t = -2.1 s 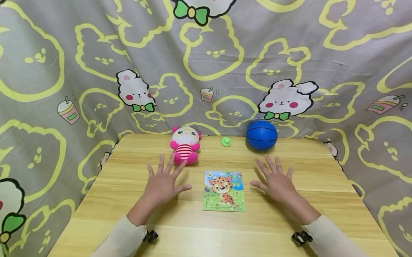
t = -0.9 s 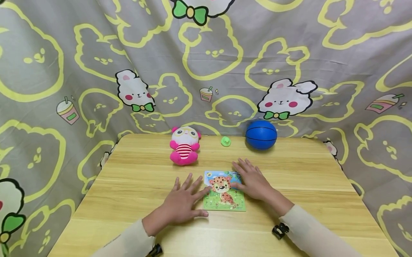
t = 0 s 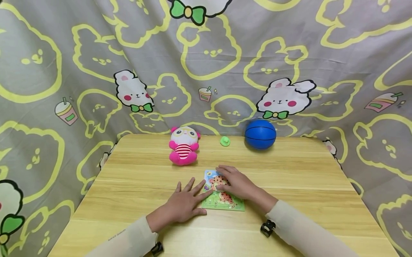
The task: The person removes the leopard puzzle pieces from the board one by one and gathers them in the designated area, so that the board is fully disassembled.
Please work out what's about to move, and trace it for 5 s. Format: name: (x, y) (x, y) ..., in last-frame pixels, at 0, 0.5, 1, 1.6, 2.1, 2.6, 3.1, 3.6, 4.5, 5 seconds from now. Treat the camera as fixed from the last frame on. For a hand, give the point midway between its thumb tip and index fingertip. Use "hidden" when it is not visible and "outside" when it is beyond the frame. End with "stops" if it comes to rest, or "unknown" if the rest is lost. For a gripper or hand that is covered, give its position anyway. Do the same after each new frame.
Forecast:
left hand: (212, 202) (211, 200) (208, 190) (208, 191) unknown
right hand: (216, 178) (211, 179) (210, 178) (211, 179) (211, 179) (212, 178) (212, 176) (212, 175) (211, 173) (214, 170)

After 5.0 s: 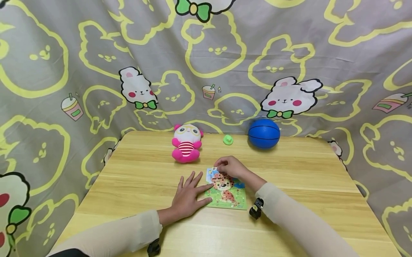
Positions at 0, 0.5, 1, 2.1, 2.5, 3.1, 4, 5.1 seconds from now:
puzzle corner piece with bee and leopard ear: (216, 172) (223, 171) (236, 170) (255, 169) stops
right hand: (216, 169) (222, 166) (236, 165) (255, 165) (255, 167) (256, 166) stops

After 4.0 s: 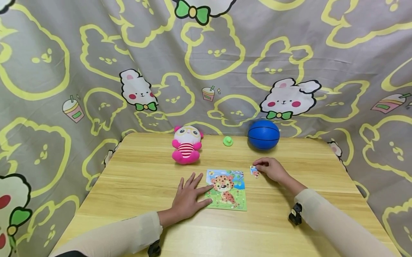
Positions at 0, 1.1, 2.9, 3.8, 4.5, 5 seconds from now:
right hand: (256, 166) (255, 164) (220, 179) (219, 182) (219, 179) (221, 177)

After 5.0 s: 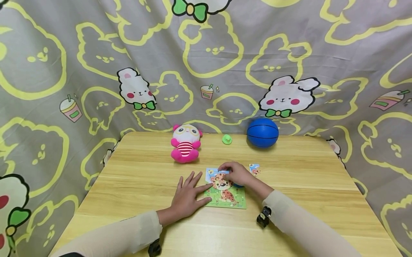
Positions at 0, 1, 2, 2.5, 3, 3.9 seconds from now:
puzzle edge piece with spotted leopard forehead: (223, 173) (223, 174) (223, 173) (223, 173) (230, 173) (253, 168)
left hand: (212, 192) (215, 192) (220, 196) unknown
right hand: (221, 175) (222, 173) (222, 172) (223, 170) (230, 168) (254, 164)

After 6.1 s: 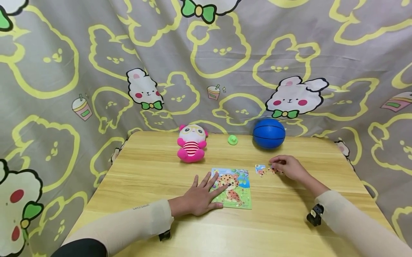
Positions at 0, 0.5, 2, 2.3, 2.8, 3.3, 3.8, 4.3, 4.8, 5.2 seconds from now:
puzzle corner piece with blue sky and leaves: (242, 176) (242, 176) (242, 176) (242, 176) (242, 176) (242, 175) (241, 174) (243, 173) (251, 173) (262, 171)
right hand: (273, 164) (253, 170) (238, 184) (238, 184) (237, 184) (238, 177) (238, 174) (241, 171) (250, 168) (262, 166)

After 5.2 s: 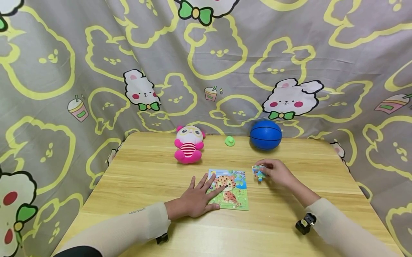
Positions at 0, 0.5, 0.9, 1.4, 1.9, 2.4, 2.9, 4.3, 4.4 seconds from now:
puzzle corner piece with blue sky and leaves: (259, 172) (278, 171) (287, 171) (291, 171) (290, 172) (290, 172) (290, 173) stops
right hand: (259, 167) (277, 165) (286, 165) (291, 166) (290, 167) (289, 168) (289, 168) (282, 167) (279, 167)

